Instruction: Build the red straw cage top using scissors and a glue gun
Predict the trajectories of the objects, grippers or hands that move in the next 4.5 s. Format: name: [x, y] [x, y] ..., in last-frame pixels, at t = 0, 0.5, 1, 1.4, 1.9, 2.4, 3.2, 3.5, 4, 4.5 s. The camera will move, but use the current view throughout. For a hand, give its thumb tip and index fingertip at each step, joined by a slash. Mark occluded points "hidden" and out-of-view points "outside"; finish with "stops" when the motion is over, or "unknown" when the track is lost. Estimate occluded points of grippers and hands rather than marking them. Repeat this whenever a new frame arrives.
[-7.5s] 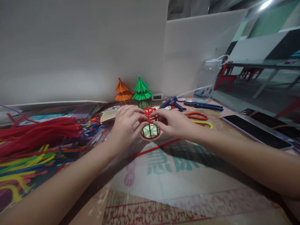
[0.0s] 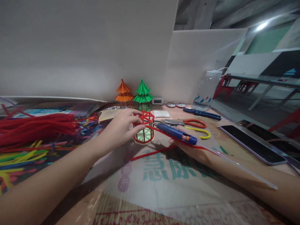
blue hot glue gun: [175, 133] [177, 125] [178, 119] [179, 108] [168, 107] stops

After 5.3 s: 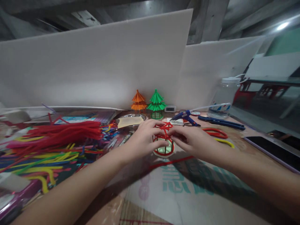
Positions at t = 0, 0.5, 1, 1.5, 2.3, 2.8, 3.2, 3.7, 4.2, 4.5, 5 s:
red pipe-cleaner cage frame: [164, 139] [162, 138] [163, 139] [163, 139] [163, 138] [161, 139] [162, 139] [160, 139] [159, 137] stops
blue hot glue gun: [183, 115] [183, 115] [183, 115] [183, 115] [185, 112] [188, 115] [184, 114] [202, 122] [211, 131] [195, 142] [194, 147]
left hand: [168, 142]/[168, 138] [156, 122]/[156, 129] [165, 138]/[166, 136] [164, 138]/[163, 140] [163, 137]/[162, 140] [162, 137]/[161, 140] [163, 137]/[162, 140] [160, 138]/[159, 139] [157, 137]/[155, 137] stops
right hand: [172, 138]/[168, 138] [173, 137]/[169, 137] [172, 137]/[167, 138] [194, 113]/[198, 118] [188, 119]/[190, 117] [187, 123]/[187, 122] [183, 124]/[183, 123] [192, 126]/[189, 126] [203, 140]/[195, 138] [186, 148]/[184, 144] [183, 155]/[188, 154]

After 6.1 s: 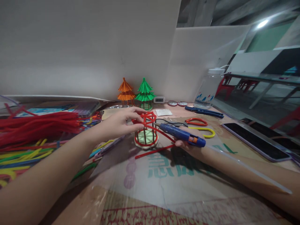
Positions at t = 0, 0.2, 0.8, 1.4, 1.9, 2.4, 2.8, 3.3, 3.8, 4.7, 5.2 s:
blue hot glue gun: [182, 135] [181, 134] [181, 135] [181, 134] [181, 134] [181, 134] [181, 134] [182, 129] [178, 119] [172, 105] [172, 105]
right hand: [170, 144]/[176, 141] [169, 143]/[176, 141] [170, 142]/[175, 141] [171, 141]/[176, 140] [170, 140]/[176, 140] [170, 141]/[177, 141] [170, 140]/[176, 141] [174, 132]/[177, 136] unknown

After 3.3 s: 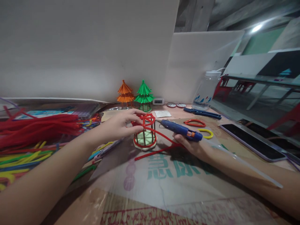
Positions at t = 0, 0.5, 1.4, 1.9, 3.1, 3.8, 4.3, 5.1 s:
red pipe-cleaner cage frame: [145, 131] [144, 130] [147, 131] [148, 131] [147, 129] [149, 129] stops
blue hot glue gun: [180, 130] [176, 121] [171, 107] stops
left hand: [144, 128]/[142, 129] [144, 128]/[144, 129] [146, 130]/[146, 130] [145, 128]/[148, 129] [144, 129]/[148, 127] [146, 131]/[145, 123] [144, 126]/[148, 123] [150, 127]/[151, 125]

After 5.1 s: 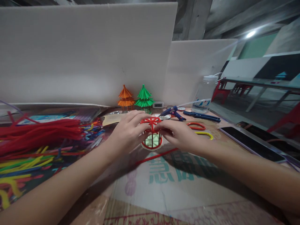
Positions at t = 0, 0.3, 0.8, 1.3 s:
right hand: [161, 131]/[154, 131] [161, 131]/[153, 131] [160, 129]/[155, 126] [182, 116]/[184, 114]

